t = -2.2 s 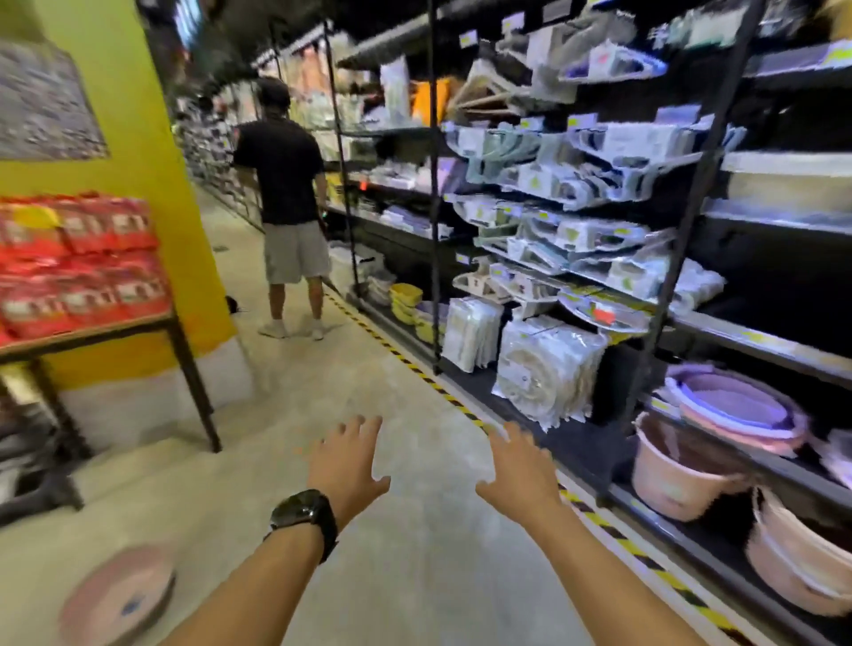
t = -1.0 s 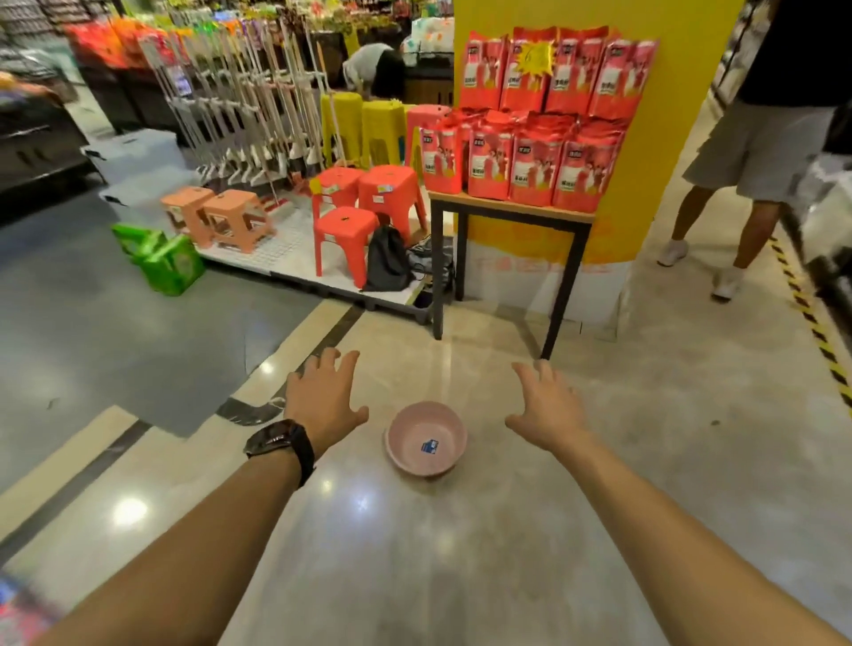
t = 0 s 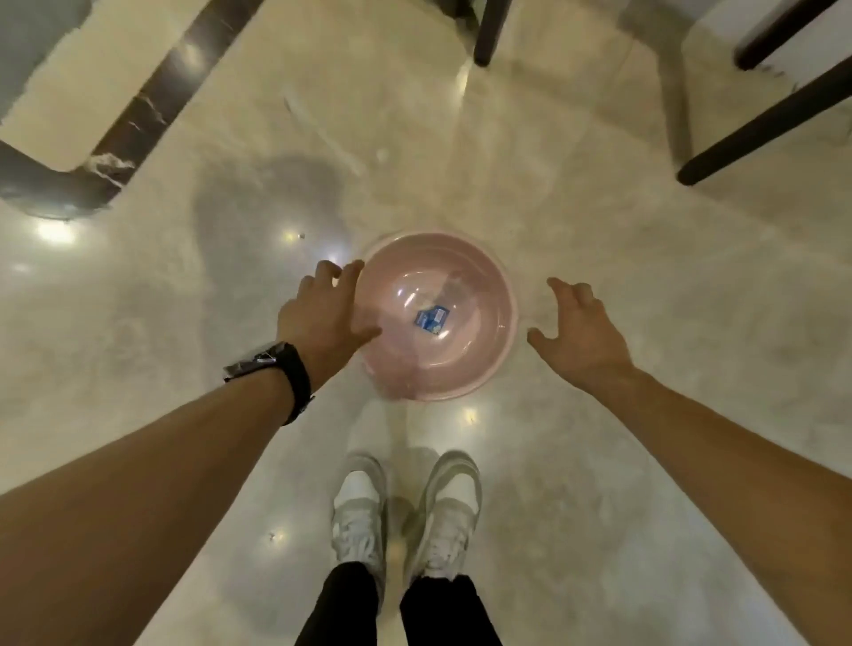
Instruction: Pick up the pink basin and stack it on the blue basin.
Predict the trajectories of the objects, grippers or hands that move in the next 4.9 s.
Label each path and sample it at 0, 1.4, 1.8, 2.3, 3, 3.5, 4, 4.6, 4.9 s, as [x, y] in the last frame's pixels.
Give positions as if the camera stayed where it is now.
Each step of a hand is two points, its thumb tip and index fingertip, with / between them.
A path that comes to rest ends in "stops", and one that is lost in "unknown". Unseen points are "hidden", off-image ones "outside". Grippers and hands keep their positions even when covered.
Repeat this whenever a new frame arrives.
pink plastic basin: [433, 316] outside hidden hidden hidden hidden hidden outside outside
left hand: [379, 326]/[357, 263] outside unknown
right hand: [530, 326]/[554, 277] outside unknown

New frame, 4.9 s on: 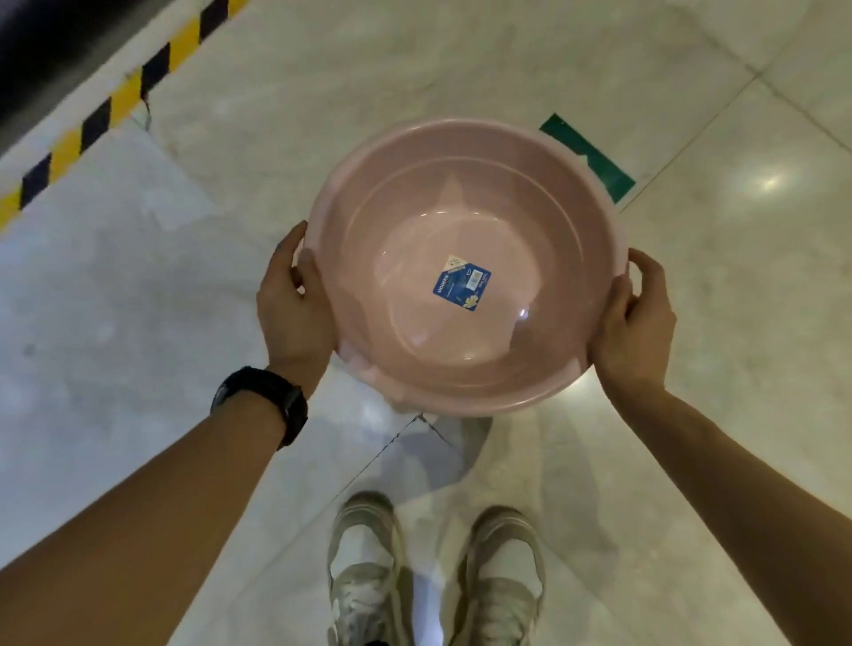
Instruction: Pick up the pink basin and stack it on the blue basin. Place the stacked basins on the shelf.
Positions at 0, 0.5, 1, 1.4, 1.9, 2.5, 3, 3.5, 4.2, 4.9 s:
pink plastic basin: [465, 268] [460, 278] [454, 282] [454, 284] outside hidden hidden hidden hidden hidden
left hand: [300, 248]/[301, 223] [320, 278]/[314, 252] [318, 284]/[318, 271] [323, 296]/[328, 268] outside unknown
right hand: [629, 271]/[631, 248] [605, 275]/[609, 254] [593, 275]/[588, 267] [595, 284]/[585, 266] unknown

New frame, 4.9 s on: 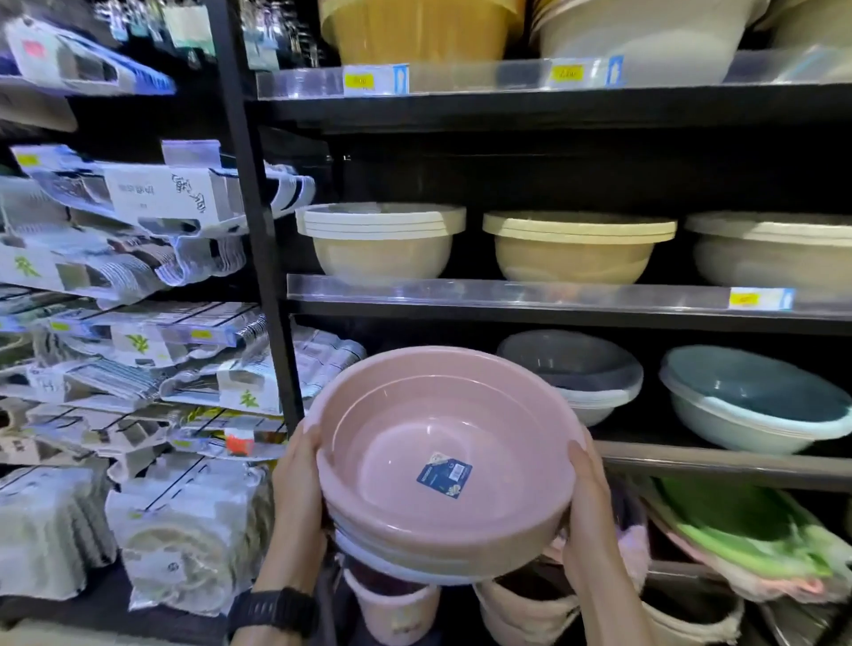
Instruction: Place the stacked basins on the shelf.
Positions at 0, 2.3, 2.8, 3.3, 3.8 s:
pink plastic basin: [446, 457] [416, 383] [410, 368] [408, 363] [408, 359]
light blue plastic basin: [419, 569] [409, 418] [404, 402] [404, 391] [405, 385]
left hand: [320, 427]/[333, 422] [354, 365]/[359, 378] [403, 406]/[354, 376] [400, 401]/[355, 369] [402, 387]/[354, 368]
right hand: [569, 440]/[571, 425] [481, 375]/[478, 376] [414, 418]/[471, 376] [410, 392]/[466, 371] [411, 386]/[466, 372]

